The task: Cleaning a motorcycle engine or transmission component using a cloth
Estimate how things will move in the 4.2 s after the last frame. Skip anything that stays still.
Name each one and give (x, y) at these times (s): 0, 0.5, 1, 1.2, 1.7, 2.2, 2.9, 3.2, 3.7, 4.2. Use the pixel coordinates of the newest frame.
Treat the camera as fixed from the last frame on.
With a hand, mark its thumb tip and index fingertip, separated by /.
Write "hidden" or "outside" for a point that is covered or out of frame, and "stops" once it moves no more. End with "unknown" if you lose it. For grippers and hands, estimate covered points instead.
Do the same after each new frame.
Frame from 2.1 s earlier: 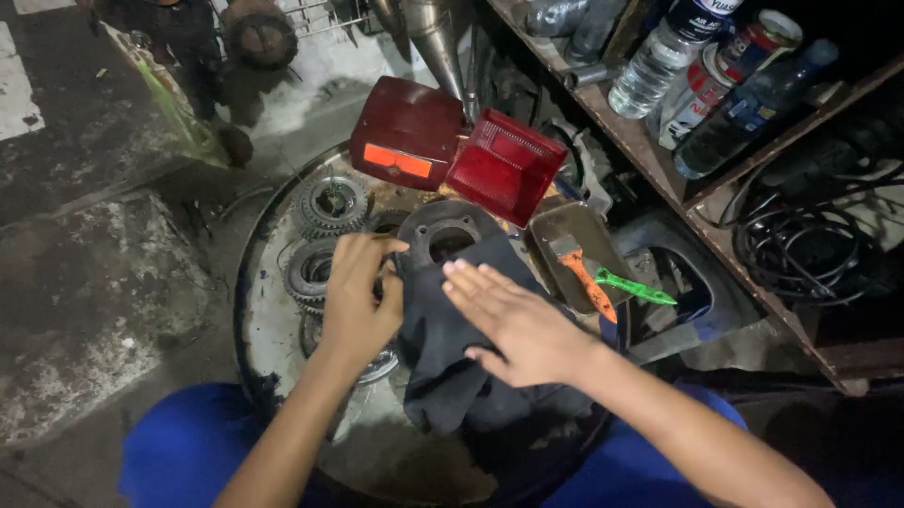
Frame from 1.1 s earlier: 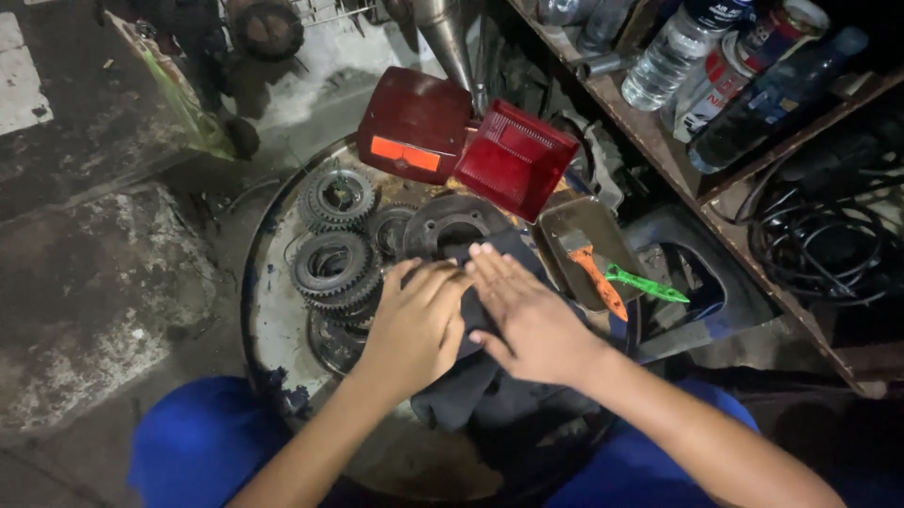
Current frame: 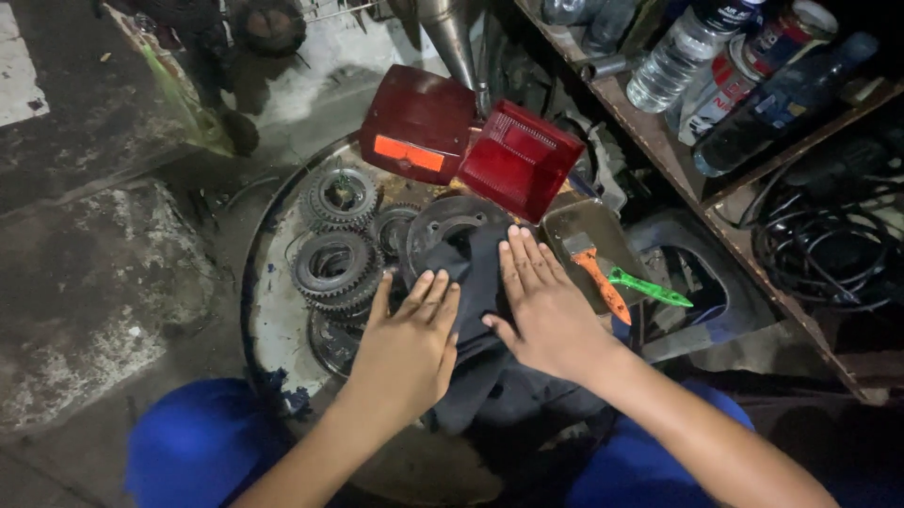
left hand: (452, 339)/(450, 287) (456, 345)/(449, 310) (450, 292)/(457, 278) (449, 290)/(458, 279) (438, 288)/(446, 267) (429, 289)/(439, 268) (440, 301)/(451, 274) (445, 292)/(452, 257) (443, 310)/(448, 272) (429, 306)/(446, 272)
right hand: (491, 317)/(508, 245) (492, 369)/(474, 290) (503, 328)/(485, 290) (506, 312)/(493, 276) (500, 318)/(479, 276) (495, 335)/(466, 282) (497, 320)/(477, 264) (494, 316)/(484, 254) (489, 344)/(466, 274) (497, 356)/(464, 292)

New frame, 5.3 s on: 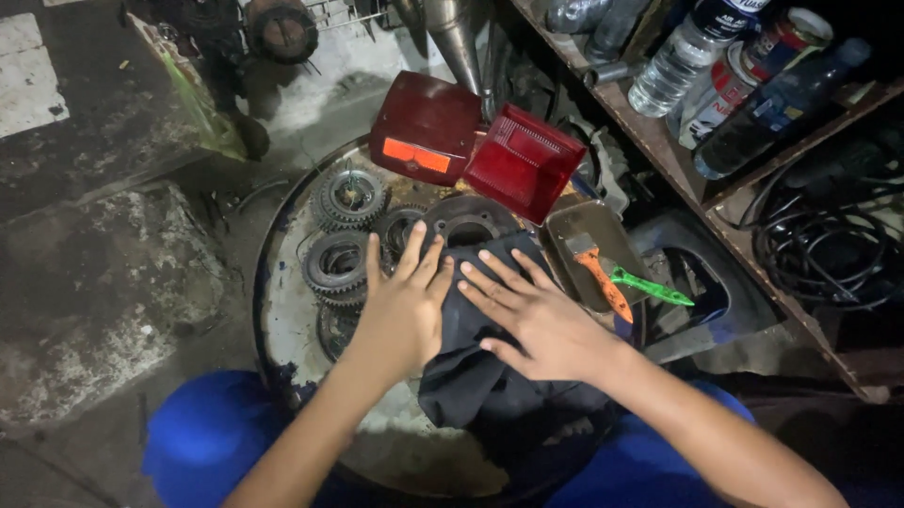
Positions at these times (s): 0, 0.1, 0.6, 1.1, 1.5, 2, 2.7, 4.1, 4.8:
left hand: (431, 299)/(449, 263) (436, 305)/(450, 267) (439, 318)/(454, 266) (440, 308)/(439, 246) (437, 298)/(446, 245) (446, 313)/(445, 257) (451, 297)/(459, 255) (449, 278)/(463, 265) (468, 256)/(459, 262)
right hand: (487, 343)/(462, 287) (486, 348)/(461, 289) (482, 348)/(459, 285) (477, 343)/(460, 278) (479, 329)/(463, 266) (482, 339)/(472, 271) (482, 322)/(489, 256) (492, 330)/(491, 275) (494, 331)/(487, 271)

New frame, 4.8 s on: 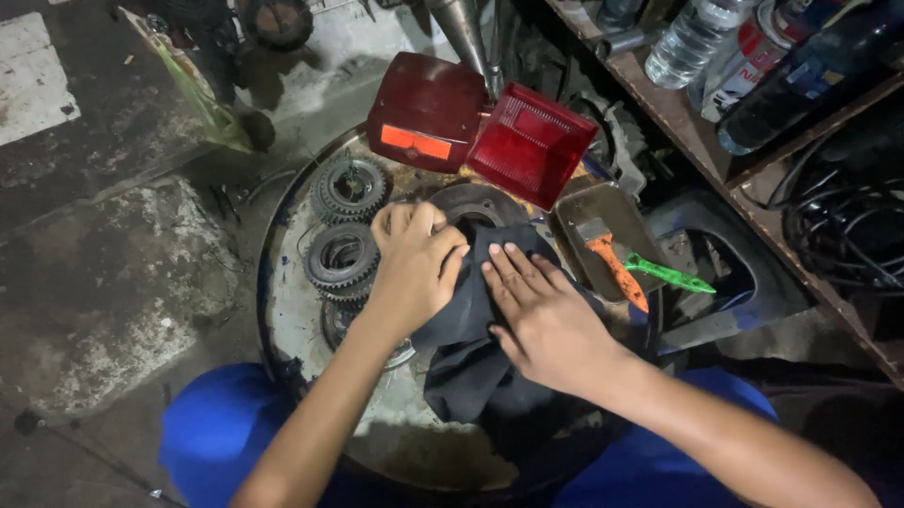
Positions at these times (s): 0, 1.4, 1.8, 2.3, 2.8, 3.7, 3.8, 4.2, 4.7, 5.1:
left hand: (467, 247)/(457, 254) (449, 211)/(441, 223) (451, 211)/(439, 221) (443, 223)/(438, 226) (473, 304)/(464, 259) (467, 245)/(462, 233) (468, 247)/(461, 245) (467, 229)/(461, 240) (453, 246)/(450, 263) (455, 234)/(443, 256)
right hand: (495, 326)/(487, 262) (492, 313)/(477, 250) (482, 337)/(475, 258) (487, 328)/(483, 254) (486, 330)/(485, 254) (492, 318)/(486, 258) (493, 321)/(485, 260) (489, 308)/(484, 241) (486, 332)/(477, 263) (480, 328)/(476, 252)

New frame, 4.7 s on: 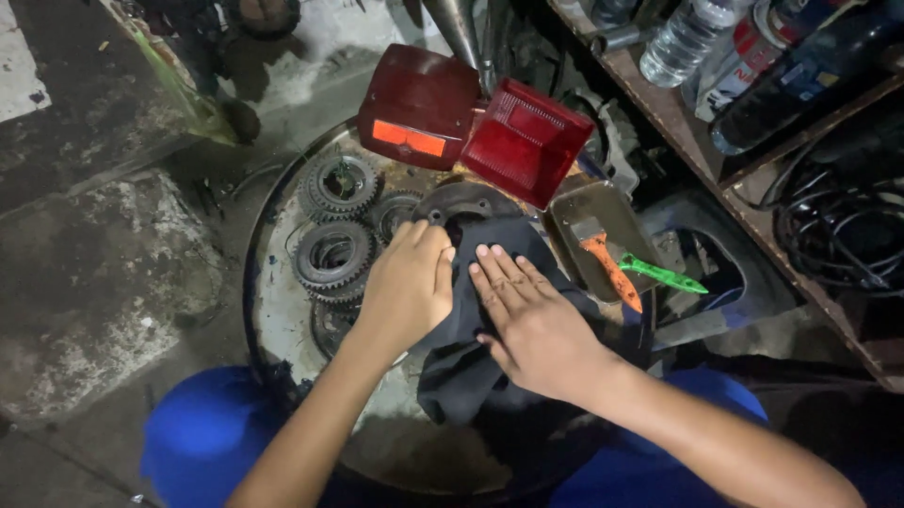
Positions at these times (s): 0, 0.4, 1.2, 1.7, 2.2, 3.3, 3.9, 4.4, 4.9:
left hand: (449, 248)/(445, 265) (451, 235)/(438, 257) (445, 237)/(442, 254) (439, 228)/(441, 246) (447, 235)/(433, 272) (445, 227)/(441, 247) (442, 238)/(444, 241) stops
right hand: (482, 336)/(473, 265) (476, 332)/(472, 254) (472, 347)/(476, 262) (472, 326)/(471, 250) (479, 351)/(474, 269) (478, 325)/(479, 247) stops

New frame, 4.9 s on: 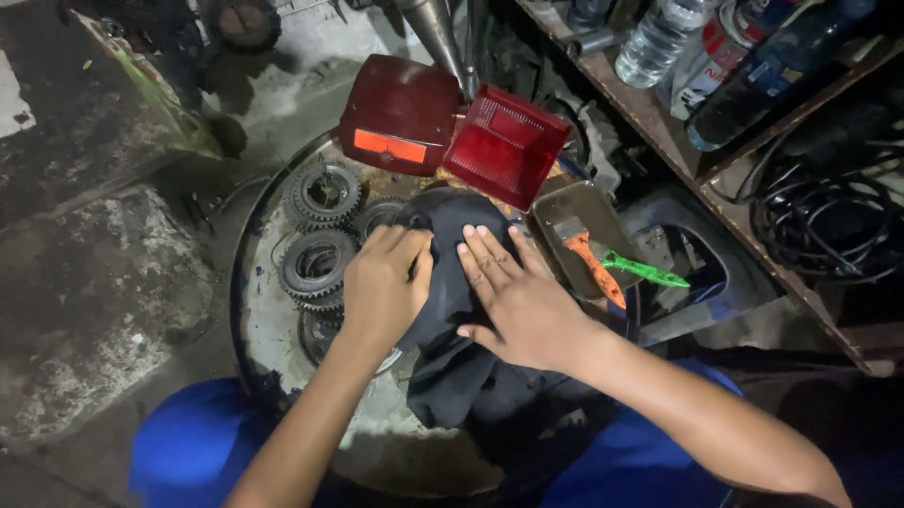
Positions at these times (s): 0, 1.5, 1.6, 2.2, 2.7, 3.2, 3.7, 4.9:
dark grey cloth: (473, 317) (473, 332) (473, 338) (468, 333) (471, 323) (469, 326) (468, 323) (468, 315)
left hand: (427, 238)/(432, 242) (431, 311)/(420, 263) (429, 322)/(424, 275) (454, 343)/(435, 285) (463, 300)/(432, 250) (451, 304)/(430, 248) (436, 325)/(426, 264) (457, 297)/(424, 246)
right hand: (463, 332)/(465, 248) (453, 352)/(465, 268) (453, 365)/(464, 277) (460, 346)/(460, 270) (462, 309)/(458, 235) (460, 307)/(456, 233) (472, 323)/(474, 246) (455, 338)/(443, 253)

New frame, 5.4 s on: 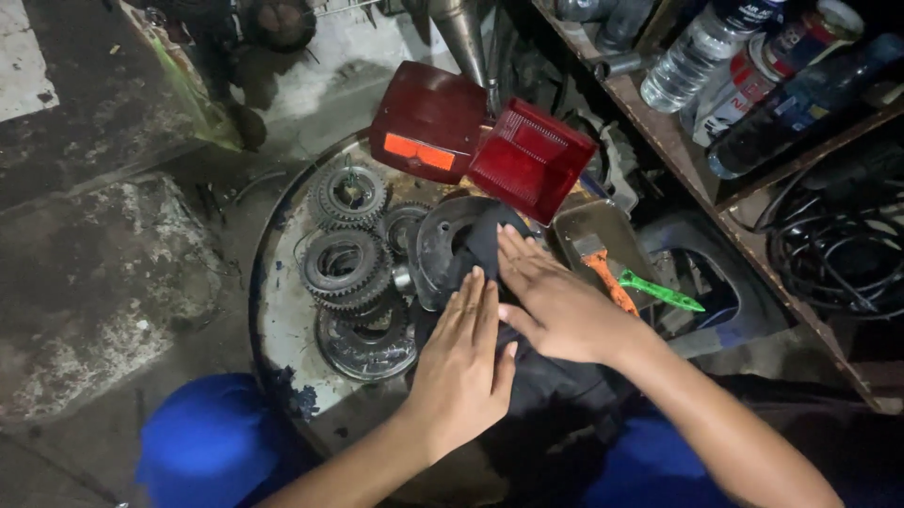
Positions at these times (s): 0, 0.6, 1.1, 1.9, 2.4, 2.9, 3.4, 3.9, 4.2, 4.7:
dark grey cloth: (506, 336) (493, 330) (489, 334) (495, 349) (498, 340) (497, 341) (495, 349) (471, 337) (473, 346) (453, 327)
left hand: (510, 348)/(489, 288) (432, 305)/(445, 282) (395, 267)/(418, 270) (409, 267)/(416, 239) (381, 257)/(384, 216) (383, 282)/(379, 275) (431, 341)/(416, 343) (353, 263)/(340, 295) (443, 315)/(430, 260) (341, 244)/(317, 229)
right hand: (506, 309)/(502, 250) (455, 298)/(446, 235) (477, 338)/(451, 284) (509, 314)/(501, 274) (519, 304)/(505, 256) (512, 319)/(501, 256) (496, 298)/(502, 294) (491, 289)/(493, 280) (488, 291)/(488, 288) (510, 304)/(485, 292)

